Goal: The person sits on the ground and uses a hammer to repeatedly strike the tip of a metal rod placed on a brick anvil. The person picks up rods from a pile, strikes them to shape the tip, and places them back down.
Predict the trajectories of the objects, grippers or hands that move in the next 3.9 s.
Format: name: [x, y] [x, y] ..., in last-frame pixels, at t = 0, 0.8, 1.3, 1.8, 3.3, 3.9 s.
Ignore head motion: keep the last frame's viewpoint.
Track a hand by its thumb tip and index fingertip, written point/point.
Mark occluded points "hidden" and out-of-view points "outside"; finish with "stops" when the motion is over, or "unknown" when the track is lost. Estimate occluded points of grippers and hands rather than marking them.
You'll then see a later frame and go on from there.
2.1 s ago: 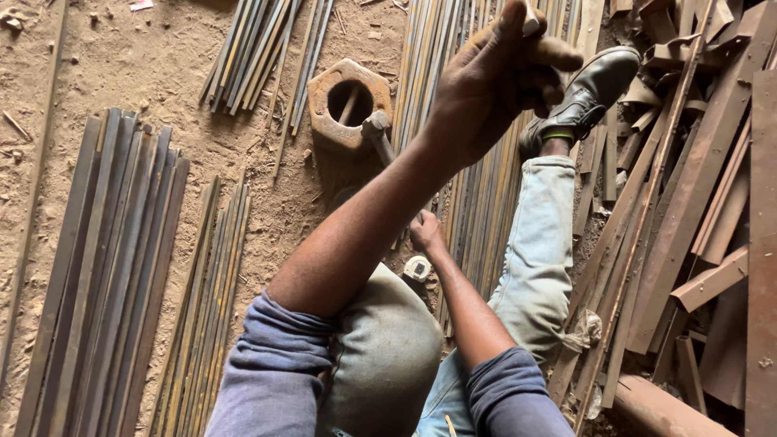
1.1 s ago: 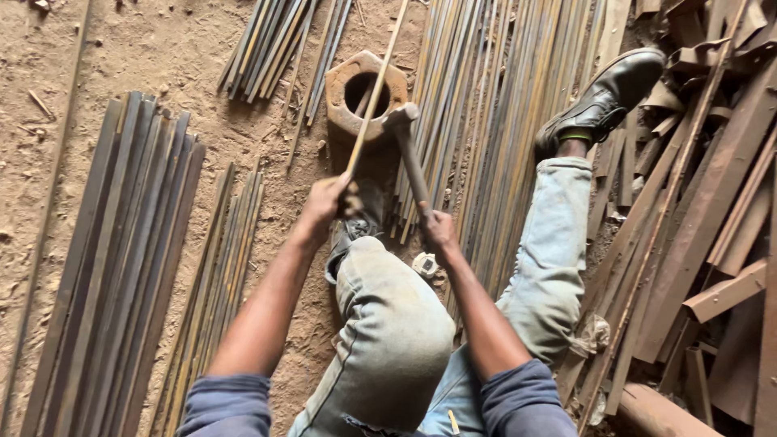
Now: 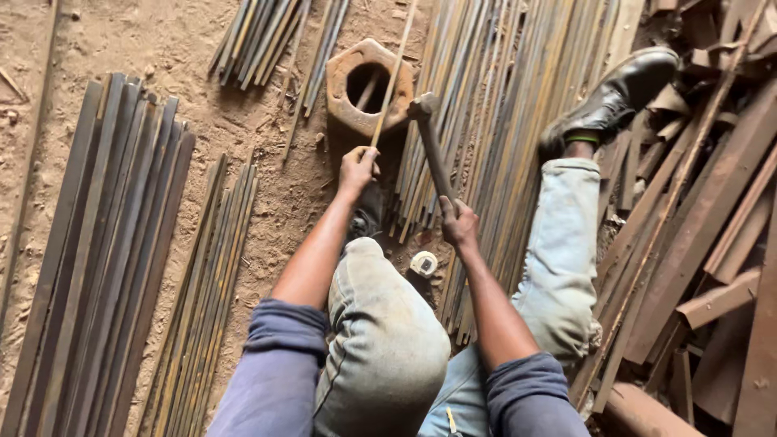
metal-handled hammer: [433, 155] [418, 131] [425, 128] [434, 174] [430, 151] [419, 122]
thin square metal rod: [395, 73] [591, 18] [611, 3] [444, 42] [427, 55] [567, 18]
left hand: [374, 148]/[378, 154] [568, 53]/[600, 97] [588, 22]/[627, 82] [411, 115]/[436, 132] [411, 142]/[418, 158] [547, 54]/[583, 95]

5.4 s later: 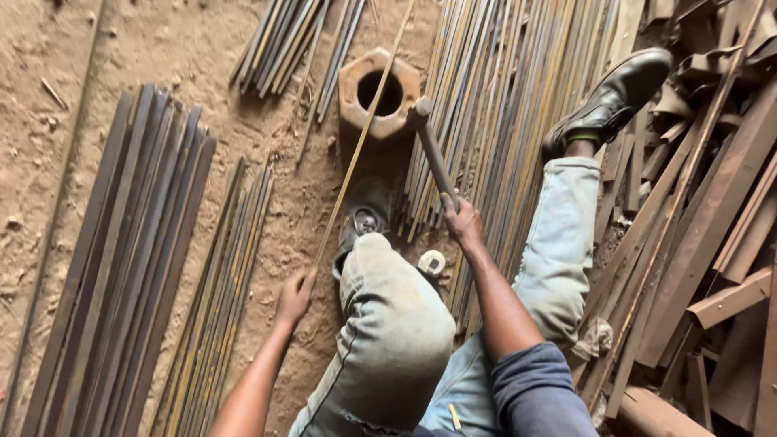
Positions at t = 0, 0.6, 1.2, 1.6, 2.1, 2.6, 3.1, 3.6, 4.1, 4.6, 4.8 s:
metal-handled hammer: [433, 155] [441, 158] [420, 113] [450, 84] [500, 32] [440, 122] [458, 132] [489, 168] [501, 184] [512, 189] [504, 192]
thin square metal rod: [368, 121] [388, 97] [357, 152] [349, 180] [341, 192] [334, 193] hidden hidden hidden hidden hidden
left hand: [317, 266]/[317, 273] [349, 189]/[347, 188] [299, 263]/[303, 266] [288, 298]/[292, 302] [281, 313]/[284, 316] [280, 319]/[280, 326] [203, 379]/[208, 386] [242, 303]/[230, 291] [374, 139]/[365, 122] [463, 237]/[453, 230] [445, 277]/[431, 274]
right hand: [445, 195]/[448, 206] [457, 194]/[454, 216] [444, 150]/[444, 164] [459, 142]/[454, 151] [489, 97]/[472, 104] [453, 153]/[451, 177] [473, 155]/[461, 177] [497, 190]/[483, 210] [503, 203]/[486, 223] [510, 200]/[495, 221] [499, 202]/[484, 222]

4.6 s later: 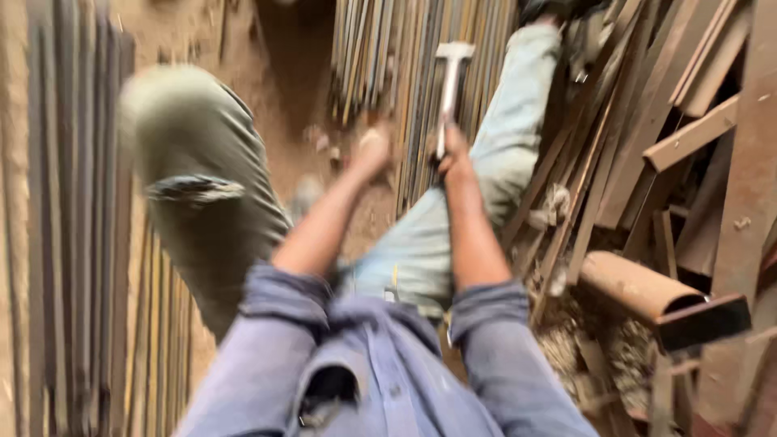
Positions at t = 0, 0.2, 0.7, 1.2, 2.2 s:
metal-handled hammer: [449, 97] [442, 102] [445, 106] [452, 108] [453, 114]
thin square metal rod: hidden hidden [403, 81] outside outside
left hand: [399, 157]/[389, 152] [393, 203]/[380, 202] [394, 205]/[388, 200] [387, 104]/[391, 119] [262, 122]/[278, 132]
right hand: [448, 110]/[436, 136] [437, 113]/[425, 139] [441, 126]/[429, 148] [445, 123]/[433, 146] [419, 141]/[427, 150]

